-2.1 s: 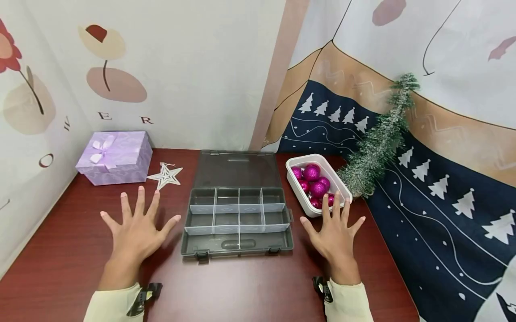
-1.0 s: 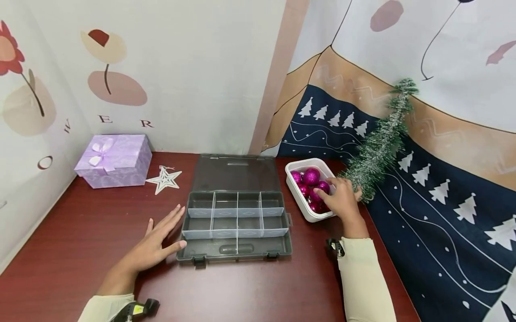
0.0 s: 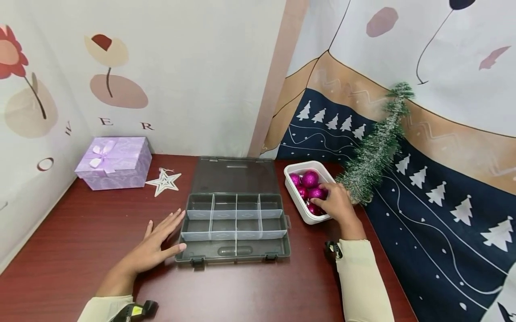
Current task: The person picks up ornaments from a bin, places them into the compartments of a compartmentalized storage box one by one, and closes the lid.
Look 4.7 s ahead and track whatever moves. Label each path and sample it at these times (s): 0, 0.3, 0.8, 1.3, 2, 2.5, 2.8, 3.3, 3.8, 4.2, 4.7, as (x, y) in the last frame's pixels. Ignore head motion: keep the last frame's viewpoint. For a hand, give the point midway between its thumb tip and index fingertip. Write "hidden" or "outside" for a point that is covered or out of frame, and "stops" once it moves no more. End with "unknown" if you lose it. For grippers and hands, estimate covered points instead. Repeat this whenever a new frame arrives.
magenta glitter ball ornament: (316, 195) (319, 190) (309, 181) (286, 176) (265, 180) (242, 184) (229, 185) (211, 189) (205, 195) (201, 199) (200, 202)
right hand: (310, 193) (312, 186) (302, 177) (282, 170) (254, 179) (233, 182) (221, 185) (205, 189) (197, 193) (193, 199) (193, 200)

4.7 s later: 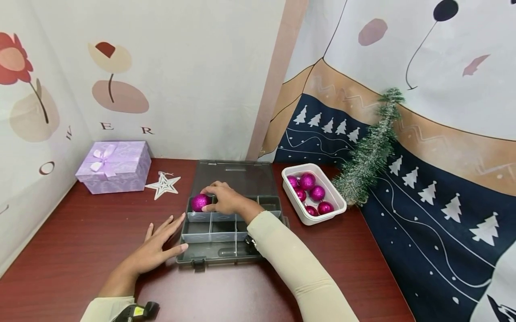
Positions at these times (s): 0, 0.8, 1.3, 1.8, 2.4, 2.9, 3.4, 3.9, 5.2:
magenta glitter ball ornament: (307, 182) (307, 182) (307, 182) (307, 182) (307, 182) (307, 182) (307, 181) (307, 182) (295, 177)
right hand: (193, 202) (196, 199) (214, 187) (248, 180) (289, 176) (300, 175) (298, 179) (300, 181) (289, 175)

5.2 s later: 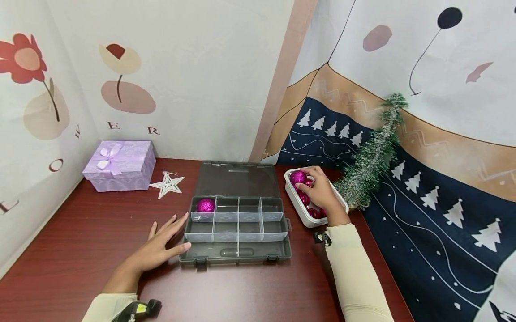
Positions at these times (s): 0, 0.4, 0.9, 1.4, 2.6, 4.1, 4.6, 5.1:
magenta glitter ball ornament: (298, 179) (284, 179) (265, 181) (248, 186) (228, 201) (225, 207) stops
right hand: (292, 177) (277, 178) (257, 180) (241, 186) (220, 200) (228, 197) (242, 191) (265, 186)

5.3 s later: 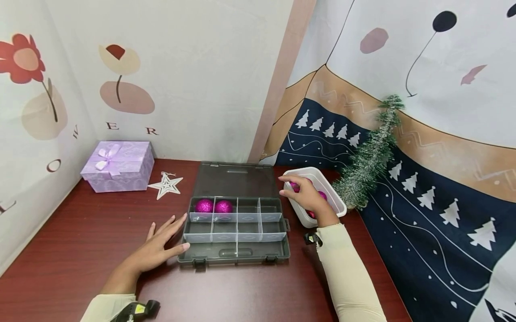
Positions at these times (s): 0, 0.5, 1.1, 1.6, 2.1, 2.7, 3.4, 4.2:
magenta glitter ball ornament: (294, 186) (294, 186) (294, 186) (295, 186) (295, 186) (295, 185) (296, 184) (299, 174)
right hand: (273, 186) (284, 183) (288, 181) (287, 183) (288, 184) (287, 185) (291, 183) (295, 172)

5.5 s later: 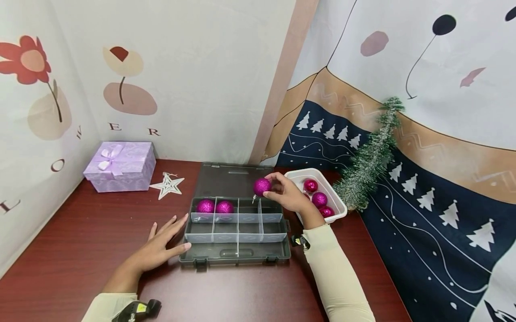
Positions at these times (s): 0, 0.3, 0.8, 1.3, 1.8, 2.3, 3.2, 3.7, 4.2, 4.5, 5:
magenta glitter ball ornament: (262, 188) (255, 194) (251, 199) (248, 205) stops
right hand: (257, 187) (250, 195) (246, 198) (244, 205) (245, 203) (254, 194) (288, 192) (303, 191) (307, 193) stops

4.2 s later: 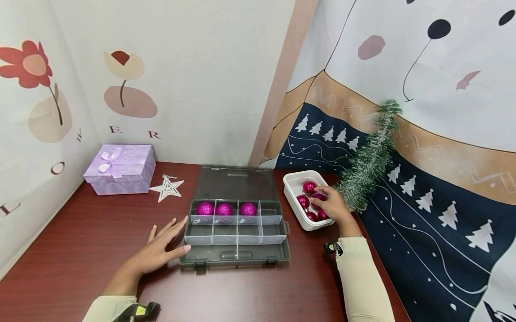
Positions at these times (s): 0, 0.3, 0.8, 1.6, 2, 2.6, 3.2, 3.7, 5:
magenta glitter ball ornament: (319, 200) (318, 201) (315, 199) (317, 195) (314, 189) (301, 186) (284, 193) (274, 200) (269, 210)
right hand: (306, 194) (305, 196) (306, 198) (310, 193) (309, 184) (296, 184) (280, 192) (269, 198) (271, 199)

